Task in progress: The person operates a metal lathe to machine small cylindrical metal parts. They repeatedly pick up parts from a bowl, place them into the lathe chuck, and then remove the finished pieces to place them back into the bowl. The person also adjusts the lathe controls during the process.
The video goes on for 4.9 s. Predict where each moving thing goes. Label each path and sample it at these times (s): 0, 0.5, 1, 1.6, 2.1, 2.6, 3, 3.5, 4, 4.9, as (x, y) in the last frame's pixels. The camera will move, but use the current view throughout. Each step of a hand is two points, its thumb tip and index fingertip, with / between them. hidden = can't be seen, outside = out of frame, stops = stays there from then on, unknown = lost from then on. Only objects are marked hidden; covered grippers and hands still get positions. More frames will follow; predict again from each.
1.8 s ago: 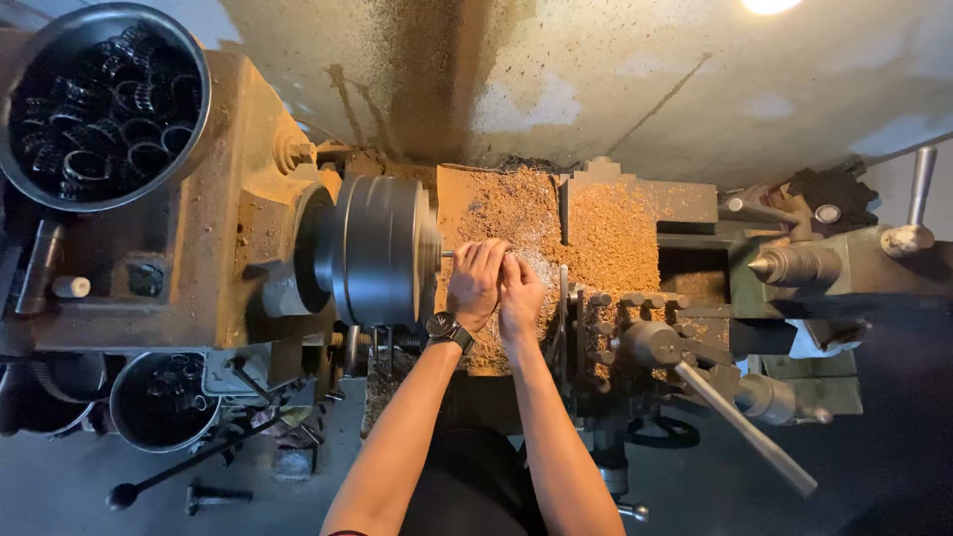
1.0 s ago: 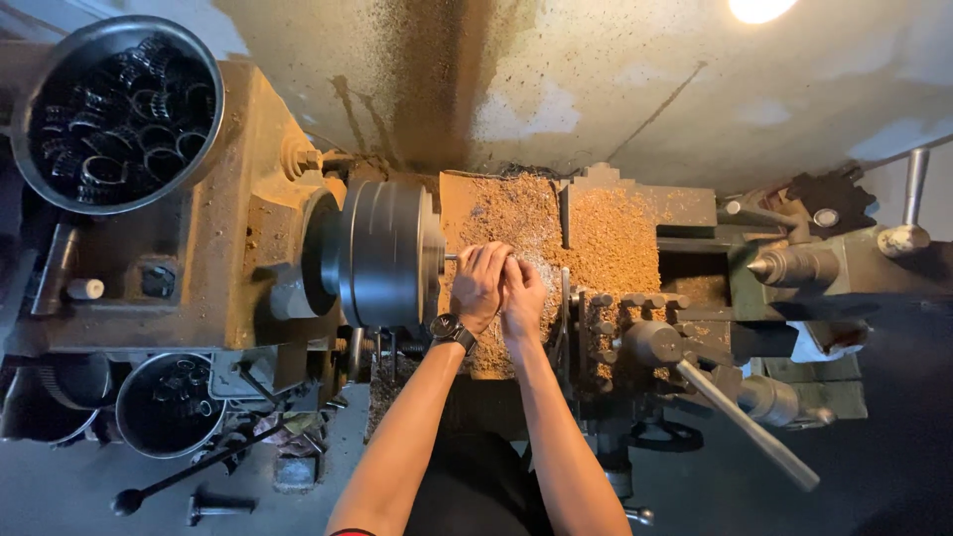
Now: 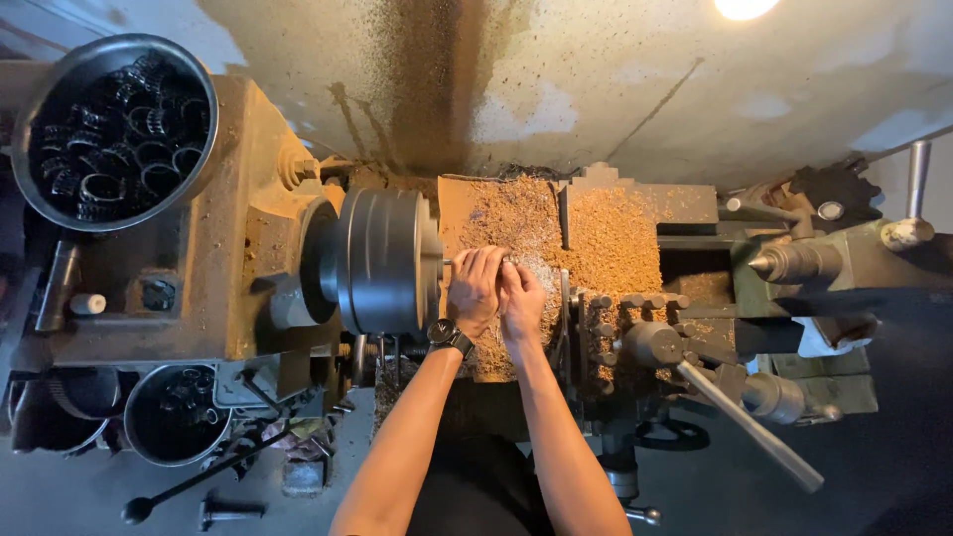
small metal bearing cage ring: (506, 261) (507, 260) hidden hidden hidden hidden hidden (505, 272) (515, 360) (499, 374)
left hand: (503, 270)/(503, 247) (502, 267)/(502, 247) (501, 266)/(503, 245) (501, 266)/(502, 244) (500, 265)/(502, 245) (501, 263)/(502, 246) (501, 266)/(503, 245) (494, 282)/(497, 250) (477, 370)/(476, 355) (486, 385)/(489, 373)
right hand: (510, 265)/(501, 263) (511, 263)/(501, 262) (511, 258)/(500, 261) (509, 255)/(498, 267) (509, 257)/(498, 264) (511, 260)/(497, 261) (511, 258)/(498, 266) (517, 257)/(503, 269) (505, 368)/(525, 339) (496, 389)/(512, 358)

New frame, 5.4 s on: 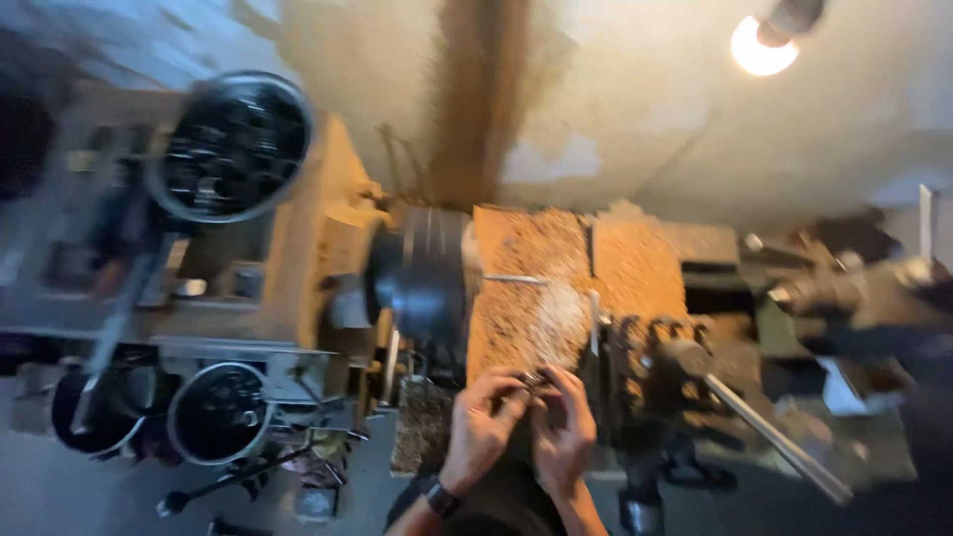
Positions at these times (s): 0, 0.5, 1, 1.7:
left hand: (521, 396)/(523, 387) (249, 252)/(217, 228) (132, 226)/(96, 209) (510, 505)/(508, 496)
right hand: (534, 398)/(545, 370) (553, 369)/(558, 354) (573, 414)/(566, 396) (657, 423)/(662, 420)

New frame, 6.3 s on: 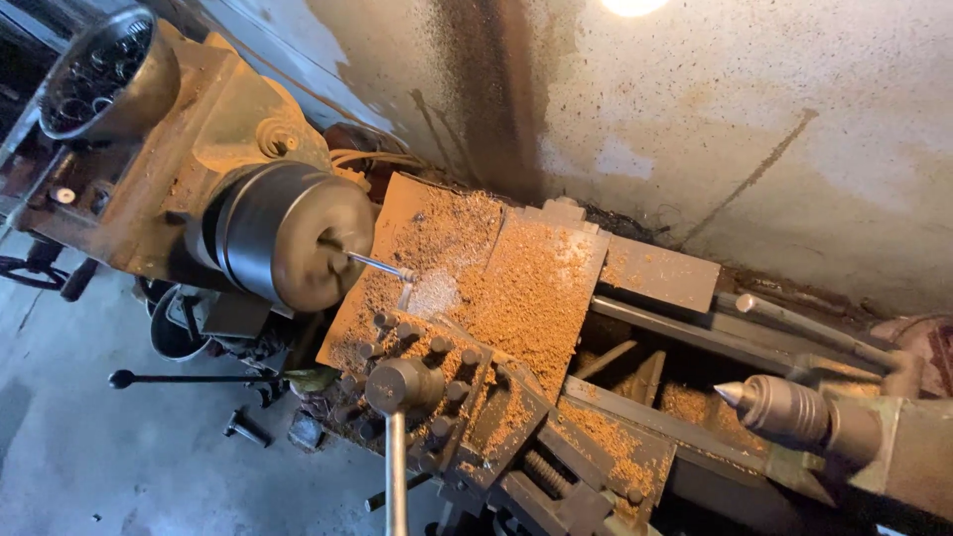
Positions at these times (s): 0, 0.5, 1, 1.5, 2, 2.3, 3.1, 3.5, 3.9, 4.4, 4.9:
black carriage handwheel: hidden outside (550, 534) (554, 533) (547, 518) (549, 528) (545, 523) (541, 524) (541, 528) (548, 530) (537, 518)
right hand: (717, 402)/(733, 414) outside outside outside outside outside outside outside outside/(566, 534) outside (576, 529)/outside

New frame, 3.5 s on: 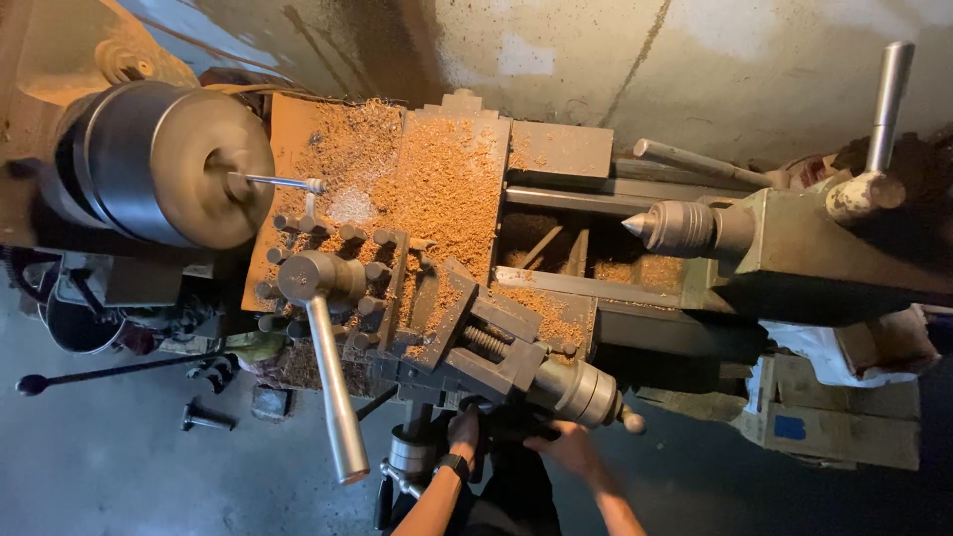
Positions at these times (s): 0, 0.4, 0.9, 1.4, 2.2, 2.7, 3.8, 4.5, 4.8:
left hand: (474, 407)/(479, 418) (470, 465)/(458, 448) (453, 484)/(387, 463) (434, 493)/(401, 474) (498, 436)/(498, 428) (515, 429)/(510, 411) (503, 437)/(493, 415) (515, 432)/(506, 415) (524, 429)/(519, 418)
right hand: (530, 444)/(541, 431) (506, 442)/(526, 421) (490, 440)/(513, 428) (541, 422)/(544, 428) (550, 406)/(547, 389) (547, 407)/(544, 417) (552, 413)/(547, 409) (529, 403)/(532, 406) (539, 405)/(542, 413)

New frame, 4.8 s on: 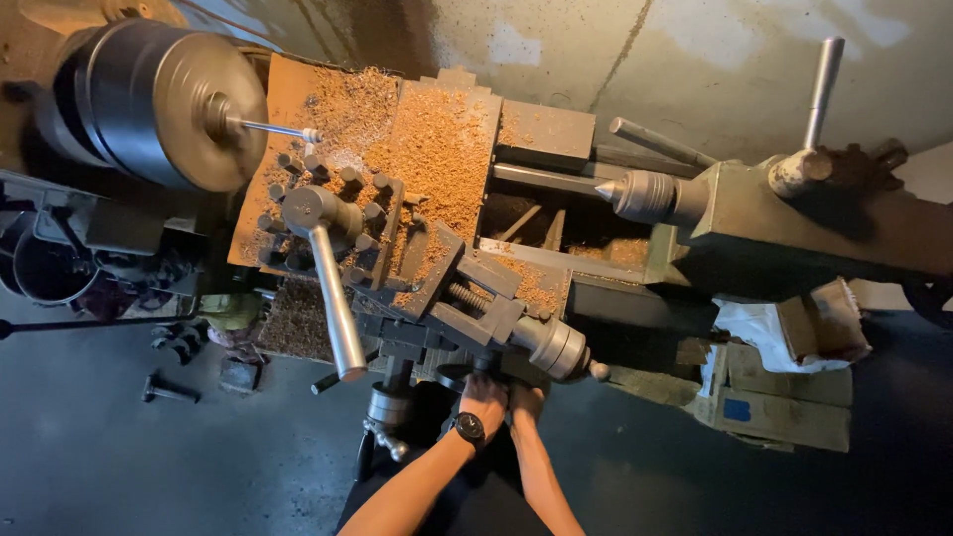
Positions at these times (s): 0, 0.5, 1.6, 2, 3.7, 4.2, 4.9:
black carriage handwheel: (482, 381) (483, 387) (477, 373) (476, 381) (481, 386) (477, 392) (457, 421)
left hand: (501, 400)/(496, 390) (479, 402)/(474, 384) (498, 396)/(490, 388) (492, 398)/(480, 375) (512, 411)/(508, 407) (520, 414)/(516, 401) (441, 455)/(445, 444)

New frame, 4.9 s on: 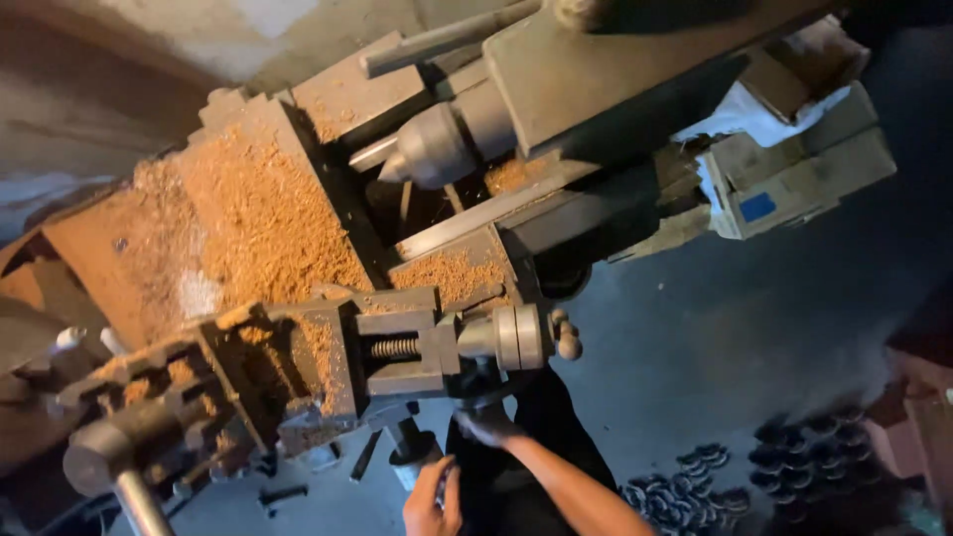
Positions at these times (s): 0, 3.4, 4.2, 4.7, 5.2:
small metal bearing cage ring: hidden outside (124, 303) (194, 239) (193, 241)
black carriage handwheel: (484, 399) hidden (433, 365) stops
left hand: (457, 473)/(454, 461) outside (179, 312)/(124, 287) (179, 258)/(158, 236) (167, 256)/(146, 234)
right hand: (472, 405)/(473, 398) (250, 395)/(245, 368) (241, 249)/(253, 231) (211, 242)/(218, 225) (215, 235)/(225, 234)

